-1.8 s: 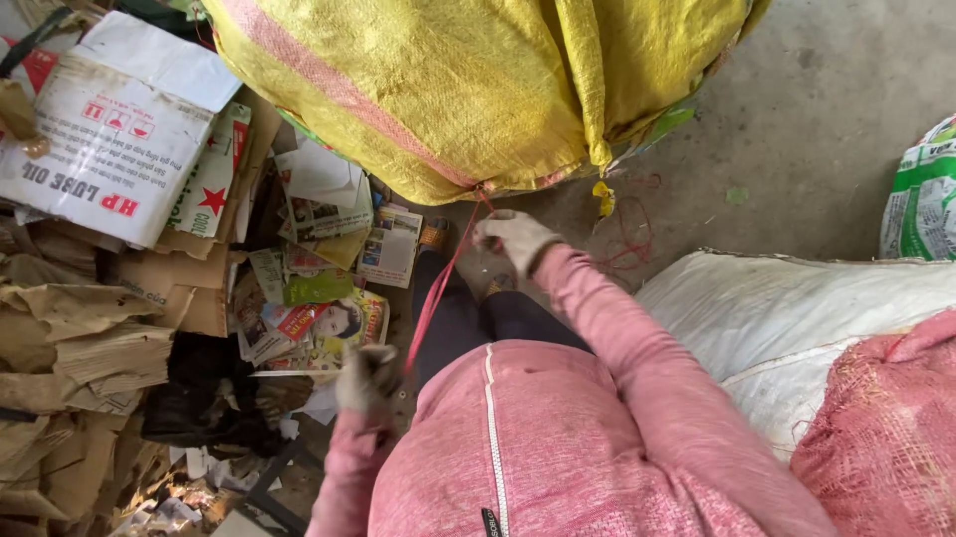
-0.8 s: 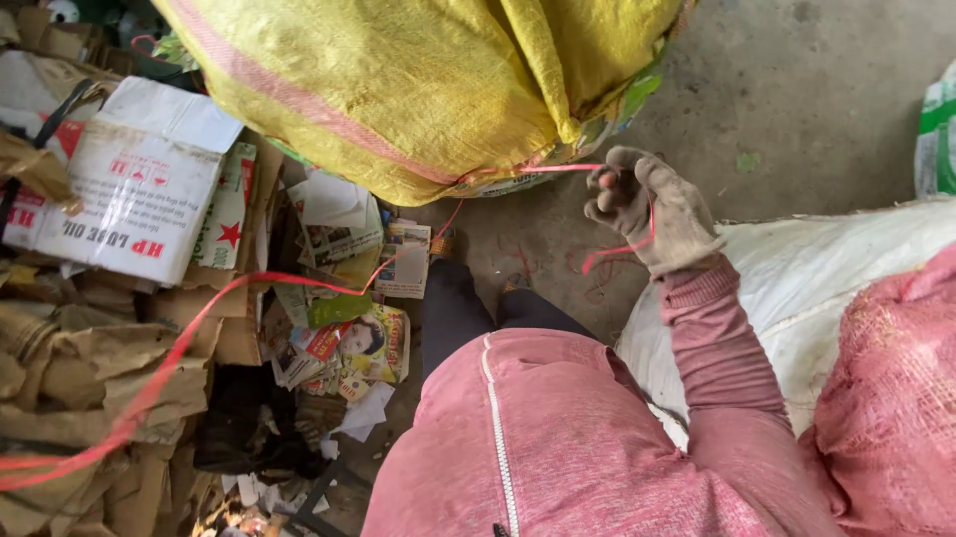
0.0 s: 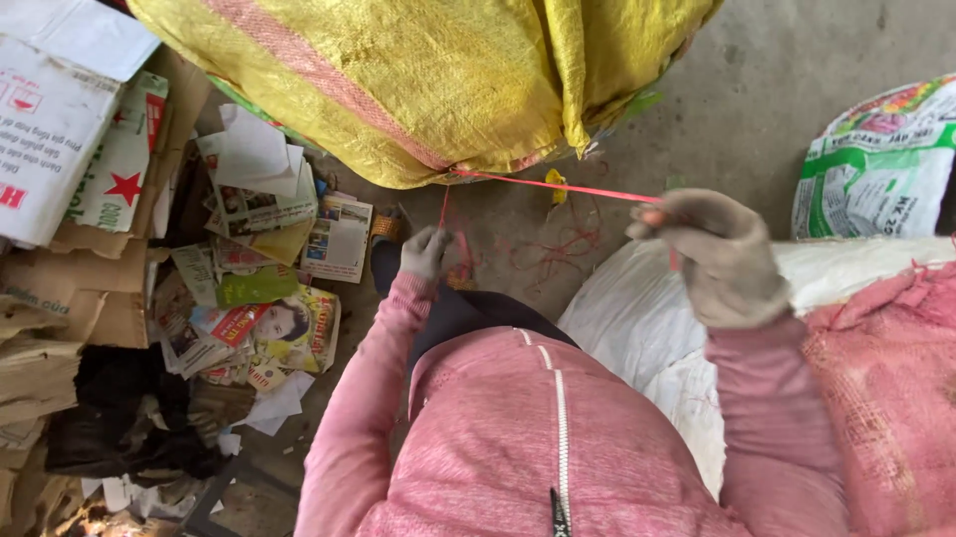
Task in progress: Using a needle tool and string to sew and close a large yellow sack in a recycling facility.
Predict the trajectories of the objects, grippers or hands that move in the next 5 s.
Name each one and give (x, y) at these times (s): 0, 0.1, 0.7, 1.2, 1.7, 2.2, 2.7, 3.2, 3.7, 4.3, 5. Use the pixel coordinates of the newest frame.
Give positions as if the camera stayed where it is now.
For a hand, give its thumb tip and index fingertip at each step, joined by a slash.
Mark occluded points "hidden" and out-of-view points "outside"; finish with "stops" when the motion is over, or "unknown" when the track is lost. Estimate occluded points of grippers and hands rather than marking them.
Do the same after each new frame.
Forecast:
long metal sack needle: hidden hidden (266, 500) (241, 520) (257, 511) hidden hidden hidden hidden hidden (449, 177)
red plastic string: (515, 180) (440, 218) (406, 286) (391, 288) (387, 305) (375, 322) (380, 313) (380, 325) (426, 289) (413, 203) (452, 195)
left hand: (442, 236)/(447, 241) (430, 264)/(436, 272) (369, 410)/(383, 405) (346, 432)/(358, 422) (348, 430)/(359, 423) (342, 438)/(353, 430) (341, 444)/(351, 432) (342, 443)/(357, 433) (408, 422)/(418, 417) (229, 275)/(196, 251) (450, 192)/(450, 164)
right hand: (666, 237)/(663, 209) (615, 201)/(610, 179) (482, 170)/(461, 163) (562, 201)/(546, 207) (455, 185)/(449, 184) (449, 177)/(443, 169) (427, 189)/(415, 181) (421, 205)/(418, 198) (442, 207)/(433, 201) (461, 204)/(459, 195) (461, 195)/(447, 185)

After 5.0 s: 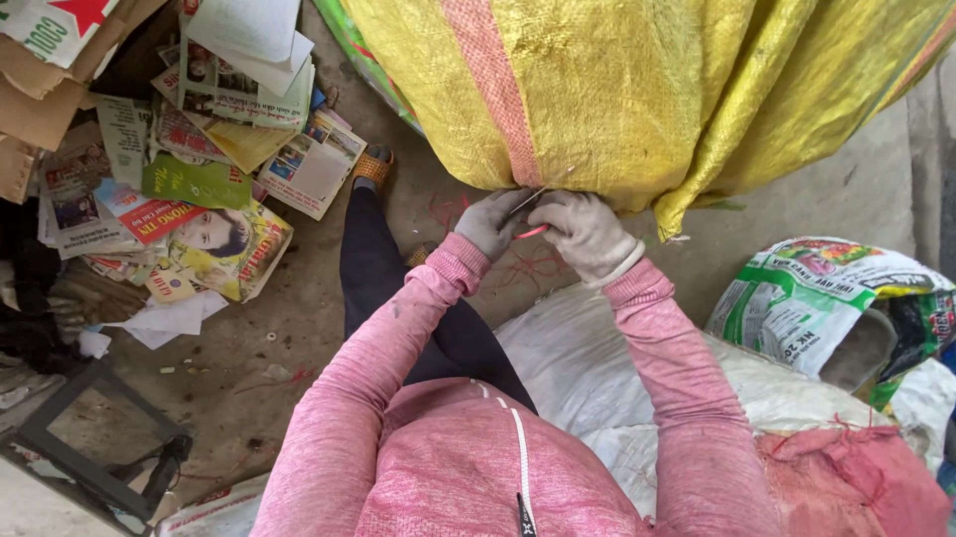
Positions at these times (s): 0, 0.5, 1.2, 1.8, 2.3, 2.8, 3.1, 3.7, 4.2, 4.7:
long metal sack needle: (526, 201) (515, 204) (479, 201) (538, 222) (557, 179) (528, 205) (551, 210) (536, 204) (538, 211) (551, 230)
red plastic string: (533, 231) (551, 239) (575, 249) (546, 260) (568, 271) (513, 243) (514, 241) (506, 244) (505, 252) (453, 199)
left hand: (520, 217)/(533, 189) (513, 211)/(513, 199) (475, 213)/(473, 206) (496, 225)/(514, 212) (541, 233)/(548, 196) (527, 226)/(528, 217) (523, 232)/(520, 223) (518, 228)/(504, 225) (520, 230)/(516, 223) (512, 223)/(517, 213)
right hand: (543, 235)/(534, 220) (528, 215)/(530, 213) (578, 213)/(579, 204) (552, 245)/(569, 232) (570, 242)/(573, 231) (557, 236)/(562, 211) (538, 236)/(534, 212) (544, 230)/(542, 215) (538, 226)/(541, 217) (524, 207)/(528, 198)

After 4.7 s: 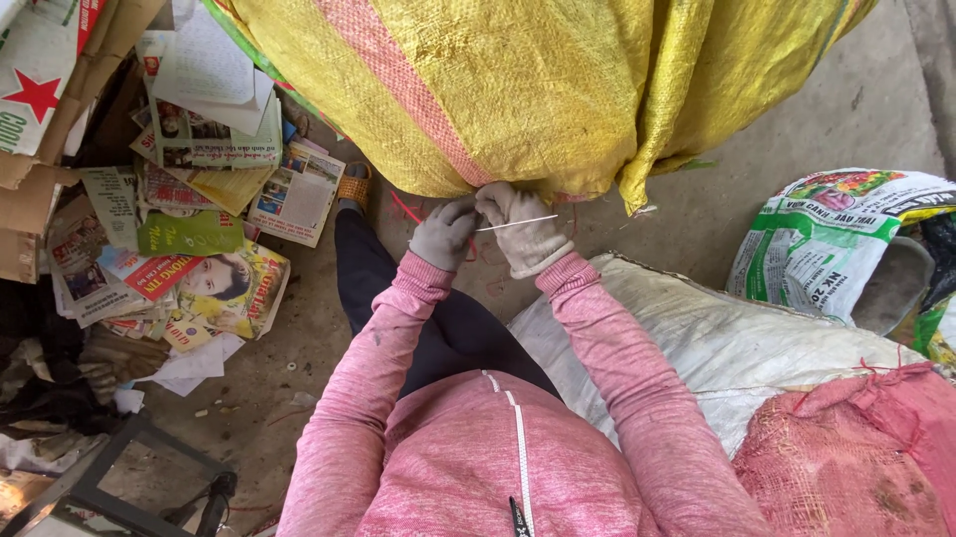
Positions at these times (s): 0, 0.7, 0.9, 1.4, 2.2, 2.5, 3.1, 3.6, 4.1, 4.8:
long metal sack needle: (514, 224) (518, 243) (515, 246) (478, 192) (434, 251) (583, 267) hidden hidden hidden hidden
red plastic string: (409, 212) (418, 205) (406, 204) (462, 257) (425, 234) (462, 279) (715, 176) (487, 223) (718, 199) (478, 214)
left hand: (474, 224)/(476, 214) (469, 229)/(478, 216) (468, 226)/(474, 215) (479, 228)/(476, 228) (424, 282)/(423, 285) (534, 311)/(538, 297) (518, 181)/(514, 180) (527, 191)/(519, 179) (507, 196)/(509, 203) (503, 198)/(511, 194)
right hand: (480, 207)/(483, 197) (485, 195)/(486, 194) (487, 201)/(489, 197) (495, 235)/(497, 223) (506, 295)/(508, 277) (558, 302)/(554, 293) (594, 193)/(608, 195) (597, 203)/(586, 187) (585, 182)/(583, 173) (600, 210)/(597, 185)

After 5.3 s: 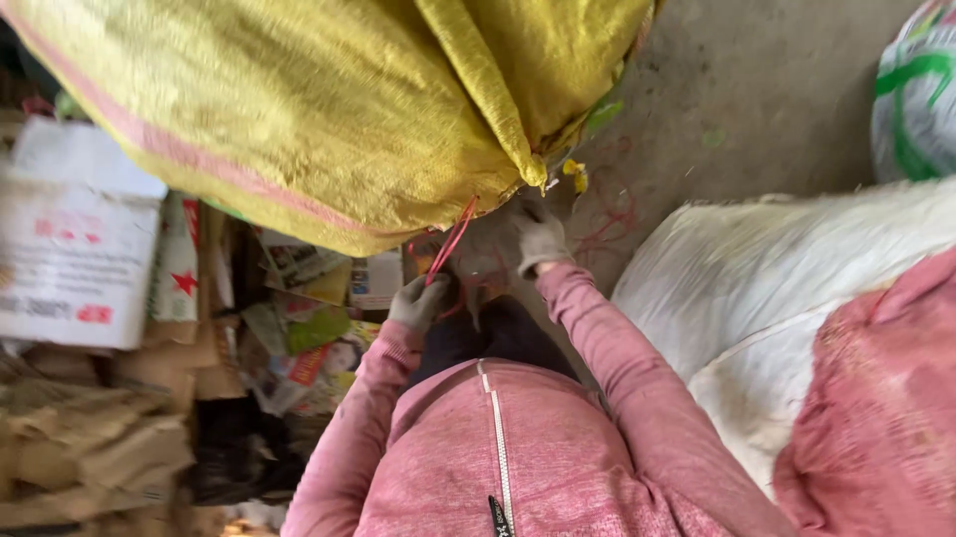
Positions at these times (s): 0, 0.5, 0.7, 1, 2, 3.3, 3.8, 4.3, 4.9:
long metal sack needle: hidden hidden (514, 248) (502, 248) (493, 283) hidden hidden hidden (551, 164)
red plastic string: (450, 243) (437, 232) (462, 224) (459, 236) (435, 231) (509, 258) (609, 338) (609, 293) (488, 251)
left hand: (442, 285)/(447, 280) (400, 267)/(404, 256) (433, 258)/(433, 225) (511, 292)/(531, 279) (518, 259)/(530, 231) (618, 300)/(625, 282) (571, 291)/(590, 245) (551, 240)/(554, 249) (507, 270)/(496, 291)
right hand: (491, 263)/(493, 251) (472, 250)/(486, 222) (527, 272)/(529, 249) (502, 291)/(502, 279) (519, 270)/(510, 270) (584, 279)/(585, 259) (755, 445)/(728, 404) outside (595, 176)/(580, 160)

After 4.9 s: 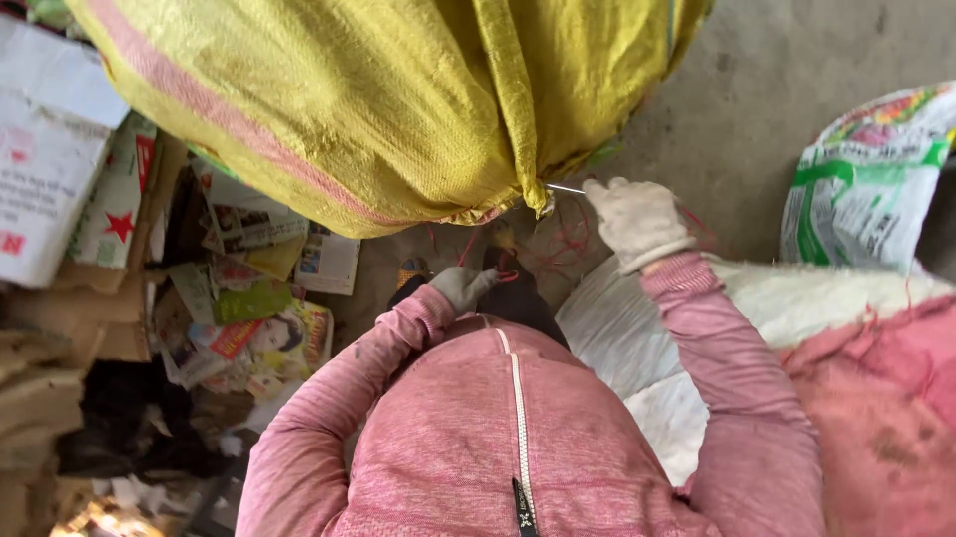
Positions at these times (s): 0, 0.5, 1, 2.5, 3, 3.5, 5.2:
long metal sack needle: (568, 189) (513, 176) hidden hidden hidden (539, 290) hidden
red plastic string: (485, 257) (505, 252) (484, 225) (488, 263) (473, 258) (504, 242) (678, 250)
left hand: (495, 277)/(477, 295) (509, 258)/(508, 252) (478, 233)/(472, 229) (475, 302)/(476, 289) (455, 306)/(459, 295) (453, 294)/(449, 255) (535, 261)/(526, 263)
right hand: (606, 209)/(595, 192) (536, 178)/(536, 170) (542, 199)/(535, 196) (543, 229)/(529, 232) (487, 236)/(491, 226) (562, 335)/(550, 326) outside/(954, 204)

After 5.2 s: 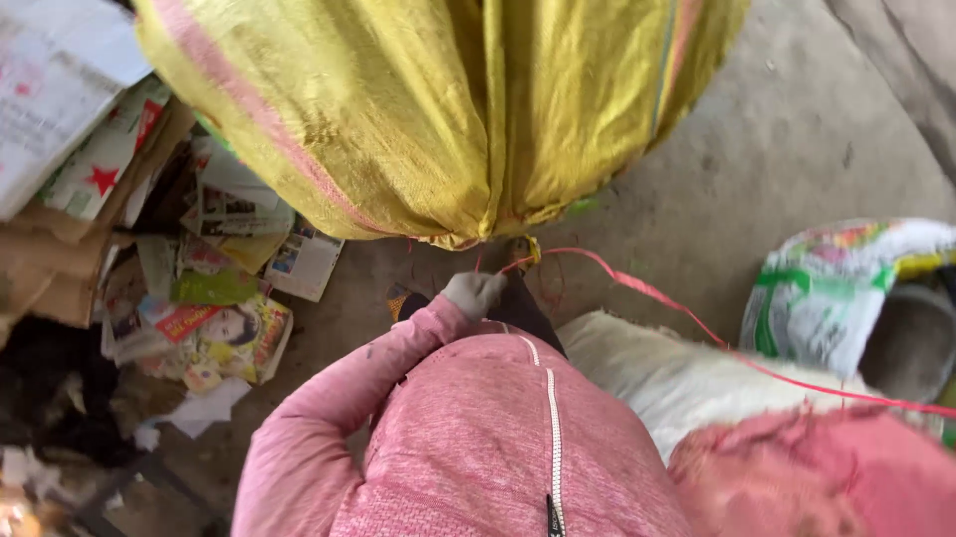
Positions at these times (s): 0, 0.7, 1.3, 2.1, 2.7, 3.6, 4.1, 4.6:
long metal sack needle: hidden (524, 185) (510, 199) (503, 200) (498, 202) hidden hidden hidden
red plastic string: (635, 285) (524, 255) (497, 240) hidden hidden hidden (823, 15) (786, 87)
left hand: (503, 282)/(494, 285) (531, 274)/(524, 284) (457, 206)/(444, 211) (453, 222)/(426, 196) (451, 187)/(421, 174) (554, 153)/(565, 122) (641, 129)/(640, 48) (554, 164)/(548, 164)
right hand: (894, 309)/(869, 266) (546, 185)/(545, 184) (527, 198)/(520, 193) (527, 200)/(524, 198) (507, 193)/(511, 207) (517, 196)/(490, 179) unknown

